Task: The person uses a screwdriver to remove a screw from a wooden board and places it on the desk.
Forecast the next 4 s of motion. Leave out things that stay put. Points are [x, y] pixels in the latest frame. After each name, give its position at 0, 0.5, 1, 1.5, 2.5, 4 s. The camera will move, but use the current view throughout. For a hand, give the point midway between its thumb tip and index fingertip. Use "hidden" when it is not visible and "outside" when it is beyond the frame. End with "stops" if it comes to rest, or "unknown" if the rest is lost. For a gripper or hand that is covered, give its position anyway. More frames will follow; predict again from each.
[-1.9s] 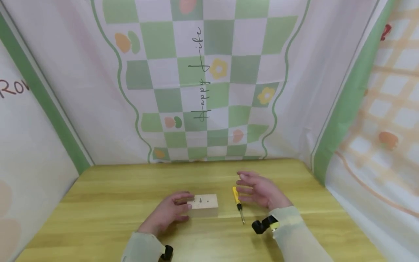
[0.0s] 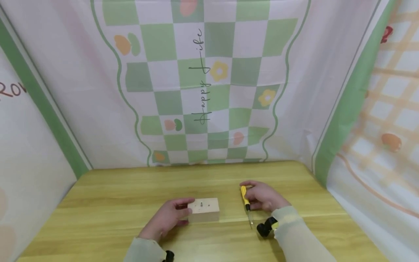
yellow-handled screwdriver: [247, 205] [244, 188] [229, 175] [211, 179] [201, 186] [201, 188]
right hand: [251, 191] [254, 176] [241, 160] [222, 165] [207, 175] [205, 176]

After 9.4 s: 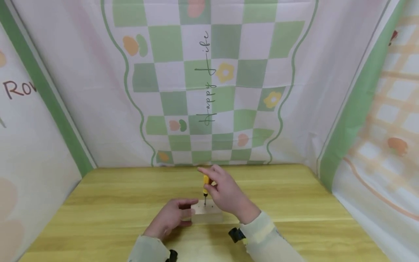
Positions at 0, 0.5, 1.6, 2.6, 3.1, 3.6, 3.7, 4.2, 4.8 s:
right hand: [209, 177] [209, 178] [204, 181] [209, 177] [206, 179] [208, 178] [209, 177] [208, 178] [207, 185]

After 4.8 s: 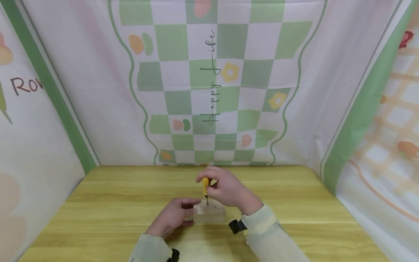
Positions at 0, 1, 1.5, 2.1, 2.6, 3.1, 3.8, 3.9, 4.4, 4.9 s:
right hand: [211, 185] [209, 181] [209, 177] [213, 177] [212, 178] [211, 175] [206, 180] [208, 176] [207, 182] [210, 176]

